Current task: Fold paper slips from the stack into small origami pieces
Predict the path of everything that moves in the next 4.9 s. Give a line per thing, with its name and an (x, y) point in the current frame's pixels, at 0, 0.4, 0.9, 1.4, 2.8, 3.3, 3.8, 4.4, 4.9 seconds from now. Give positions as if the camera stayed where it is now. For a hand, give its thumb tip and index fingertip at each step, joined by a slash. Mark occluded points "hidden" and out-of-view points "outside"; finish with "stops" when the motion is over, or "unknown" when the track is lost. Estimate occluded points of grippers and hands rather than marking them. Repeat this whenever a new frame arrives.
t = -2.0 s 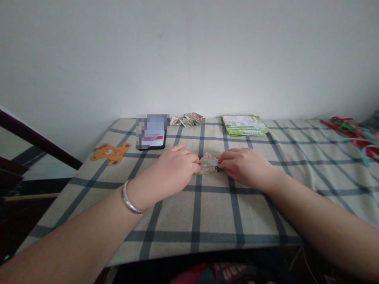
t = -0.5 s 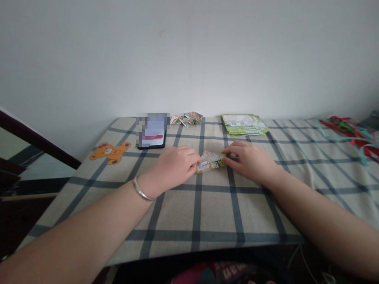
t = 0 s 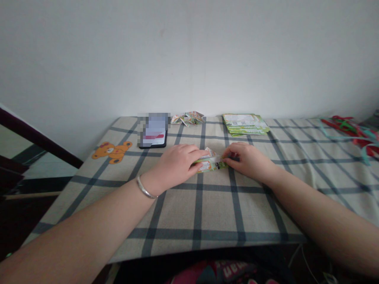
folded printed paper slip: (210, 161) (210, 158) (211, 159) (214, 161) (208, 171) (208, 166) (211, 163) stops
left hand: (201, 164)/(209, 153) (202, 161)/(210, 147) (200, 158)/(206, 159) (207, 163)/(208, 164) (199, 162)/(202, 165) (202, 162)/(203, 166) (208, 169)/(208, 167) (206, 166)/(206, 165) (204, 162)/(208, 162)
right hand: (227, 159)/(225, 160) (228, 156)/(225, 157) (226, 162)/(222, 164) (223, 166)/(219, 168) (220, 169)/(212, 168) (219, 170)/(217, 170) (217, 167)/(218, 168) (217, 164)/(218, 167) (217, 161)/(219, 165)

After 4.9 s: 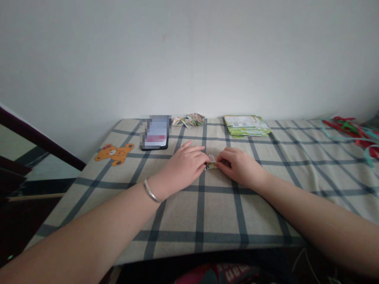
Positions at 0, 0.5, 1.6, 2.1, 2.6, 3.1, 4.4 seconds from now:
left hand: (205, 164)/(209, 164) (208, 172)/(215, 167) (206, 176)/(213, 169) (205, 174)/(210, 171) (200, 174)/(201, 172) (198, 172)/(195, 174) (201, 166)/(206, 154)
right hand: (219, 162)/(220, 166) (221, 160)/(224, 165) (222, 168)/(217, 169) (225, 168)/(221, 170) (231, 168)/(227, 170) (231, 168)/(230, 170) (223, 163)/(221, 159)

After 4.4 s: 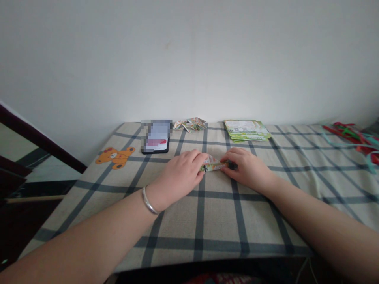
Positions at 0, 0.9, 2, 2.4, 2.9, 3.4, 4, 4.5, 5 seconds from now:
left hand: (201, 170)/(207, 158) (203, 169)/(211, 161) (207, 167)/(206, 169) (207, 167)/(208, 170) (207, 169)/(205, 175) (209, 171)/(210, 174) stops
right hand: (223, 167)/(222, 164) (223, 168)/(222, 170) (219, 165)/(219, 165) (219, 166)/(217, 165) (219, 167)/(217, 170) (217, 173)/(216, 174) stops

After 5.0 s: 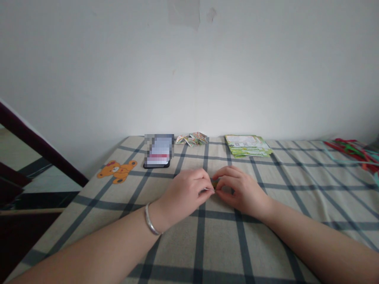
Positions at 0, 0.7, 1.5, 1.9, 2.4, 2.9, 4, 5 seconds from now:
folded printed paper slip: (214, 186) (213, 181) (210, 176) (212, 176) (210, 183) (213, 185) (215, 183) (215, 178)
left hand: (211, 190)/(211, 194) (208, 185)/(211, 182) (203, 179)/(210, 165) (205, 178)/(211, 172) (202, 183)/(214, 178) (207, 182)/(210, 180) (210, 187)/(208, 185) (212, 183)/(209, 182)
right hand: (218, 191)/(219, 193) (222, 184)/(222, 185) (224, 178)/(226, 174) (222, 187)/(215, 184) (220, 188)/(213, 180) (218, 195)/(210, 181) (222, 184)/(220, 185) (221, 182)/(222, 182)

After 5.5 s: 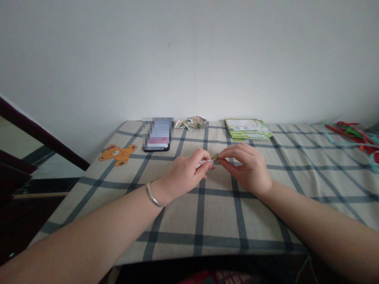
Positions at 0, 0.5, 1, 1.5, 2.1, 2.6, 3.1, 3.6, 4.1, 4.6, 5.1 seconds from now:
right hand: (220, 162)/(220, 160) (219, 162)/(216, 162) (219, 164)/(217, 167) (219, 163)/(220, 165) (219, 163)/(217, 164) (220, 163)/(224, 164) (218, 166)/(216, 164) (220, 163)/(225, 166) (220, 165)/(221, 168) (221, 161)/(218, 169) (217, 169)/(218, 171)

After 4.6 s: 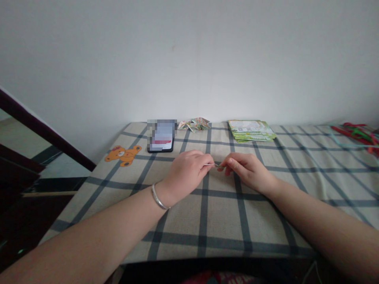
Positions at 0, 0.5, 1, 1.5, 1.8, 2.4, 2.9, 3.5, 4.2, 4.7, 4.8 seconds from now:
folded printed paper slip: (216, 166) (216, 167) (216, 167) (217, 165) (217, 165) (214, 155) (209, 160) (218, 160) (215, 165) (216, 162) (217, 162)
left hand: (213, 165)/(211, 168) (213, 166)/(211, 169) (214, 167)/(211, 170) (216, 167)/(212, 170) (216, 167)/(213, 170) (207, 159)/(205, 160) (208, 163)/(204, 165) (209, 167)/(212, 160) (211, 165)/(209, 165) (206, 162)/(210, 163) (210, 164)/(211, 164)
right hand: (225, 162)/(221, 170) (220, 171)/(221, 172) (222, 169)/(222, 172) (222, 168)/(225, 170) (225, 169)/(226, 170) (227, 161)/(226, 161) (222, 168)/(215, 162) (222, 165)/(216, 159) (222, 166)/(213, 166) (224, 162)/(224, 163) (223, 163)/(223, 165)

